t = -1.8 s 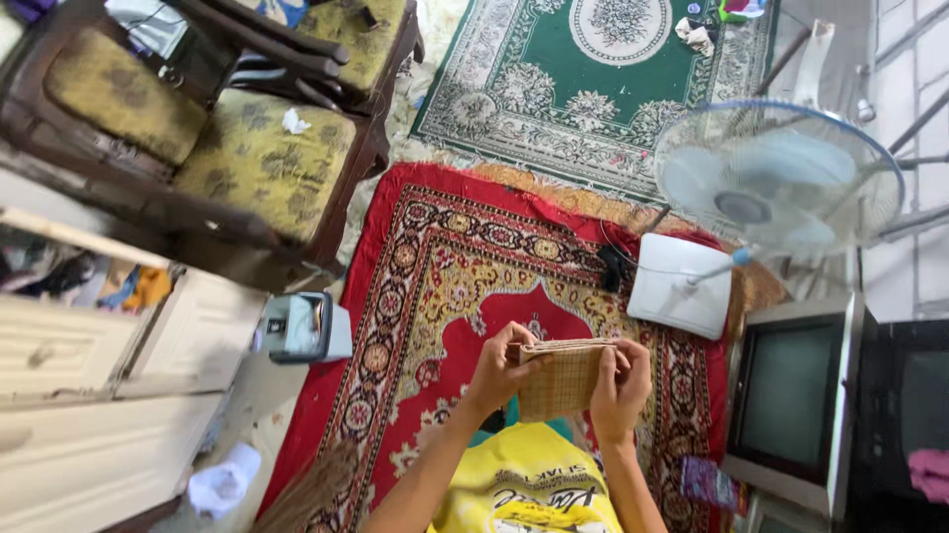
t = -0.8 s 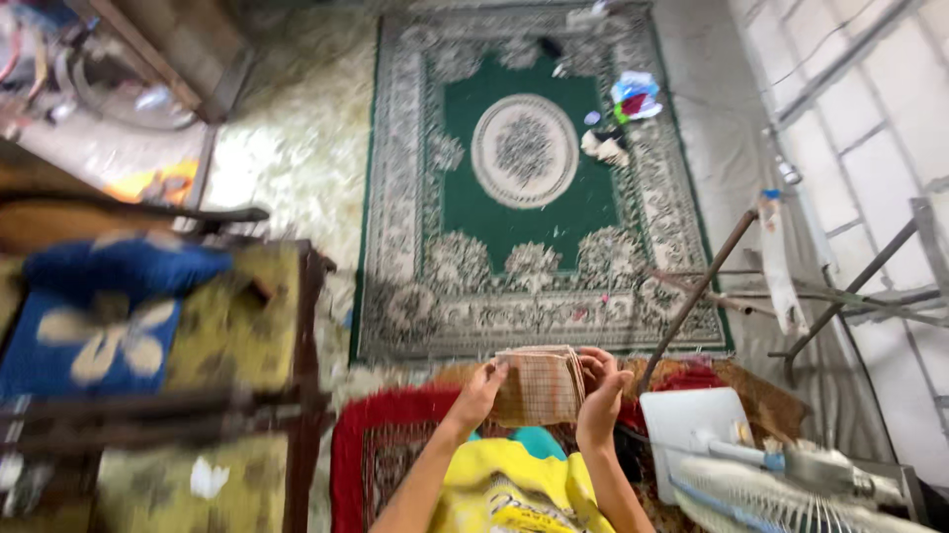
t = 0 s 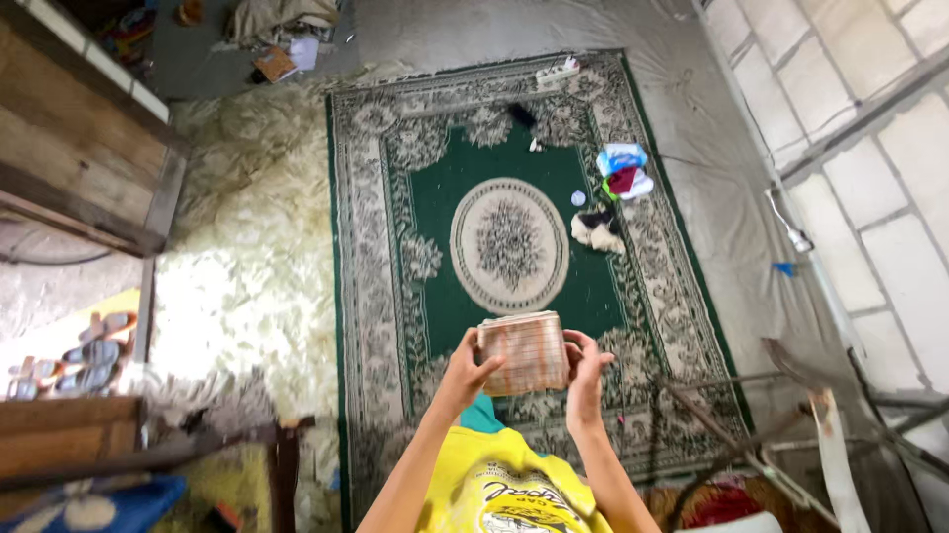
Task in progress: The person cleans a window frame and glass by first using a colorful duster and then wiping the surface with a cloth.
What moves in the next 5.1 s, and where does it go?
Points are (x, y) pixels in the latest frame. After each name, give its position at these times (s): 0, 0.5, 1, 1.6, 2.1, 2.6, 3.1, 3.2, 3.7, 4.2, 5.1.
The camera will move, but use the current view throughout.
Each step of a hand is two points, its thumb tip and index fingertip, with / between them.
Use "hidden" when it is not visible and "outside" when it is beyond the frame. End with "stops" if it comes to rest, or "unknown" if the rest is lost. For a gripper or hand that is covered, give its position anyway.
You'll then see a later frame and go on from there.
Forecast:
plaid cloth with orange stripes: (522, 352) (532, 158) (613, 33) outside outside outside outside outside outside outside outside
left hand: (503, 357)/(492, 339) (514, 142)/(513, 137) (604, 4)/(600, 7) outside outside outside outside outside outside outside outside
right hand: (607, 351)/(570, 338) (584, 161)/(572, 157) (653, 58)/(645, 50) outside outside outside outside outside outside outside outside

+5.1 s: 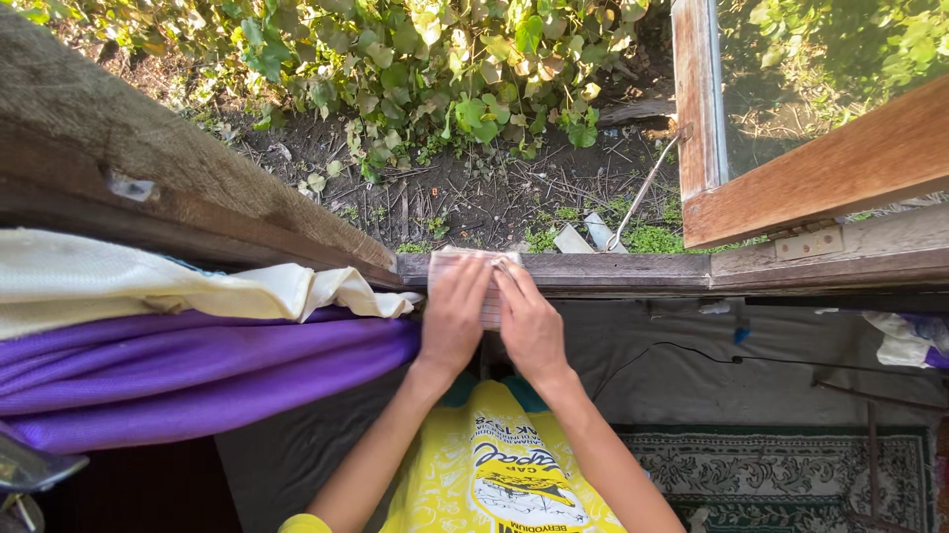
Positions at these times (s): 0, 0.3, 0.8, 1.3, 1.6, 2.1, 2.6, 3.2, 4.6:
plaid cloth with orange stripes: (477, 284) (577, 284) (496, 282) (551, 284) (655, 284) (529, 281) (527, 271) (708, 124) (768, 65)
left hand: (475, 294)/(483, 262) (568, 301)/(583, 263) (484, 294)/(491, 259) (535, 302)/(547, 260) (617, 315)/(654, 268) (507, 307)/(526, 268) (505, 303)/(523, 257) (642, 144)/(679, 93) (734, 67)/(771, 12)
right hand: (504, 294)/(497, 270) (595, 295)/(596, 271) (514, 293)/(538, 260) (566, 315)/(572, 268) (671, 303)/(683, 264) (555, 308)/(550, 262) (557, 301)/(539, 265) (703, 173)/(699, 129) (690, 117)/(741, 79)

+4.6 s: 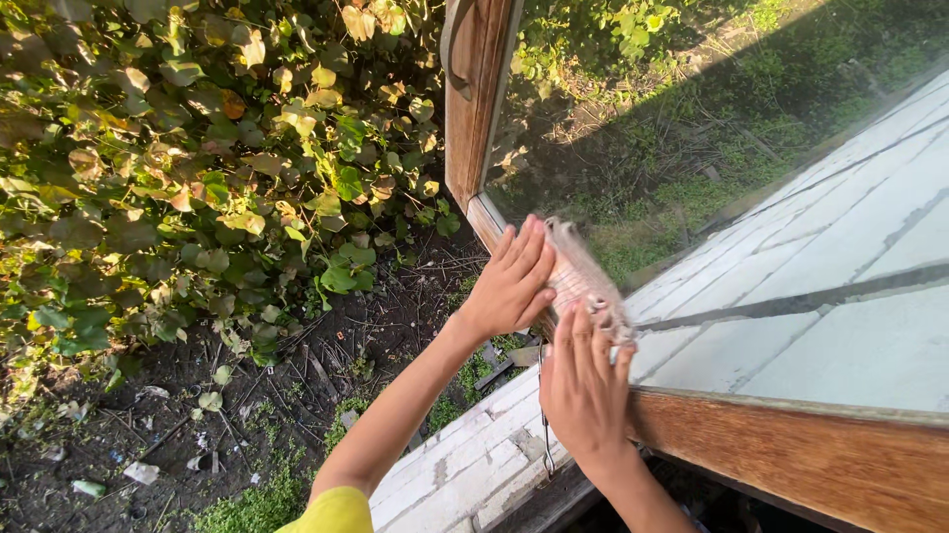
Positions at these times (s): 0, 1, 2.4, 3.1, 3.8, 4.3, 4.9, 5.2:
plaid cloth with orange stripes: (581, 284) (537, 147) (515, 196) (597, 308) (576, 253) (544, 169) (604, 243) (537, 191)
left hand: (554, 288)/(555, 239) (512, 170)/(504, 109) (501, 216)/(493, 171) (570, 305)/(576, 273) (536, 258)/(543, 218) (503, 186)/(503, 138) (557, 260)/(559, 211) (515, 215)/(509, 164)
right hand: (547, 356)/(568, 308) (500, 246)/(523, 189) (502, 275)/(515, 223) (560, 367)/(593, 328) (549, 325)/(569, 279) (512, 264)/(528, 211) (548, 326)/(590, 276) (509, 278)/(534, 229)

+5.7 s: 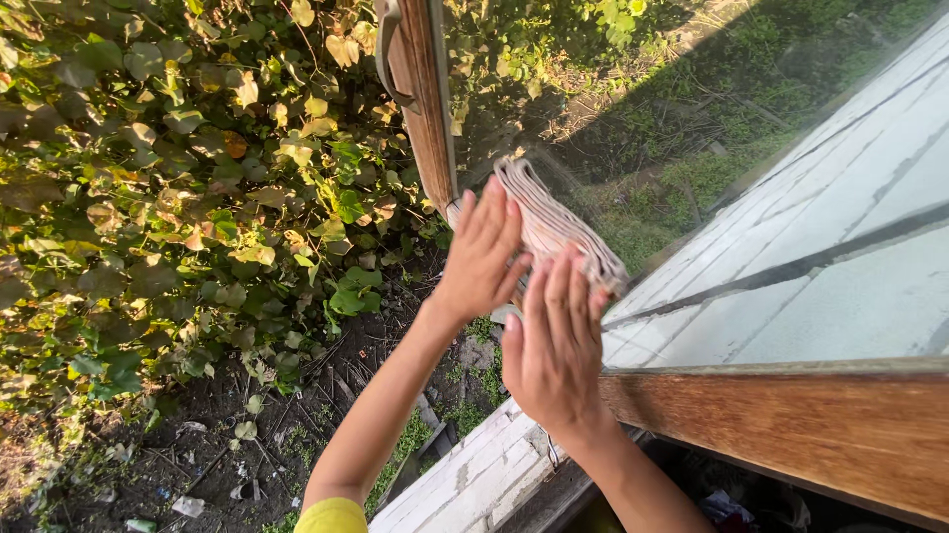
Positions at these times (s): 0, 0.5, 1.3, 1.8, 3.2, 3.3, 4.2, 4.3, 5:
plaid cloth with orange stripes: (553, 230) (551, 290) (546, 269) (483, 203) (607, 309) (588, 315) (577, 249) (562, 194) (522, 157)
left hand: (526, 252)/(513, 200) (536, 298)/(526, 260) (526, 287)/(519, 246) (472, 233)/(456, 187) (568, 294)/(585, 271) (560, 312)/(569, 287) (538, 266)/(532, 220) (523, 222)/(515, 168) (497, 197)/(474, 137)
right hand: (516, 315)/(551, 260) (524, 356)/(545, 311) (514, 338)/(537, 289) (473, 282)/(483, 234) (554, 356)/(610, 330) (546, 363)/(590, 332) (527, 331)/(568, 280) (509, 283)/(555, 229) (486, 268)/(509, 206)

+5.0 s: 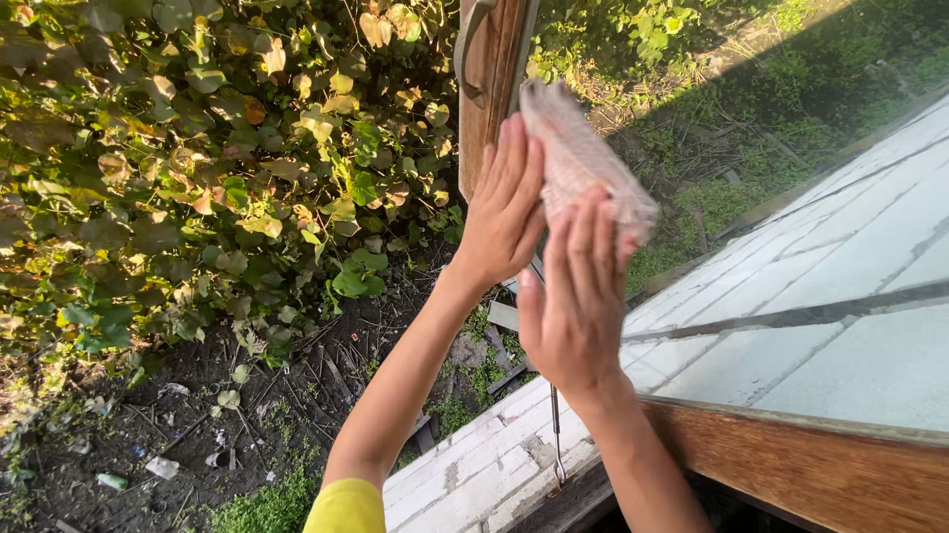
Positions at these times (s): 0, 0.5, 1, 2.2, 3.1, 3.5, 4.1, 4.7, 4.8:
plaid cloth with orange stripes: (583, 166) (560, 230) (648, 340) (602, 159) (529, 209) (563, 123) (563, 287) (599, 526) outside
left hand: (546, 202)/(535, 138) (538, 261)/(533, 211) (597, 330)/(620, 295) (555, 185)/(548, 119) (516, 229)/(502, 182) (533, 163)/(517, 99) (533, 263)/(529, 244) (585, 469)/(574, 447) outside
right hand: (530, 275)/(563, 215) (527, 311)/(554, 261) (581, 386)/(646, 363) (536, 260)/(589, 205) (506, 289)/(524, 237) (522, 236)/(552, 172) (537, 366)/(564, 317) outside outside

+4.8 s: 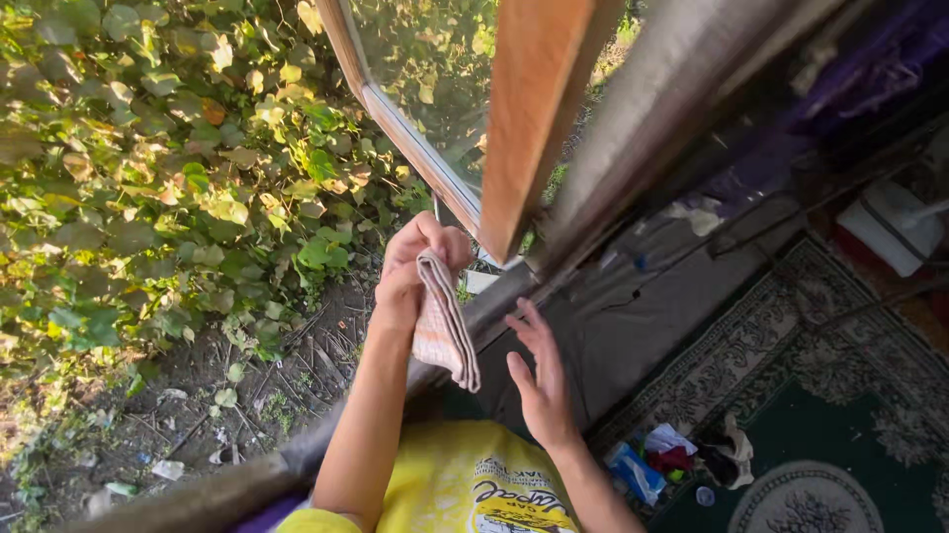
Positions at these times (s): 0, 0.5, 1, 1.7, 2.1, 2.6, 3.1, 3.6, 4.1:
plaid cloth with orange stripes: (443, 323) (615, 469) (716, 485) (656, 491) (616, 479) (617, 469) (598, 463) (563, 437) (564, 425)
left hand: (428, 265)/(435, 256) (559, 407)/(586, 398) (652, 504)/(644, 459) (665, 512)/(656, 485) (629, 503)/(626, 483) (517, 433)/(522, 433) (491, 438)/(483, 444) (467, 417)/(460, 397) (581, 473)/(578, 455)
right hand: (511, 354)/(525, 306) (672, 454)/(661, 443) (741, 488)/(723, 460) (679, 512)/(667, 458) (636, 509)/(628, 479) (711, 457)/(693, 455) (696, 427)/(694, 414) (670, 418)/(686, 409) (594, 448)/(600, 449)

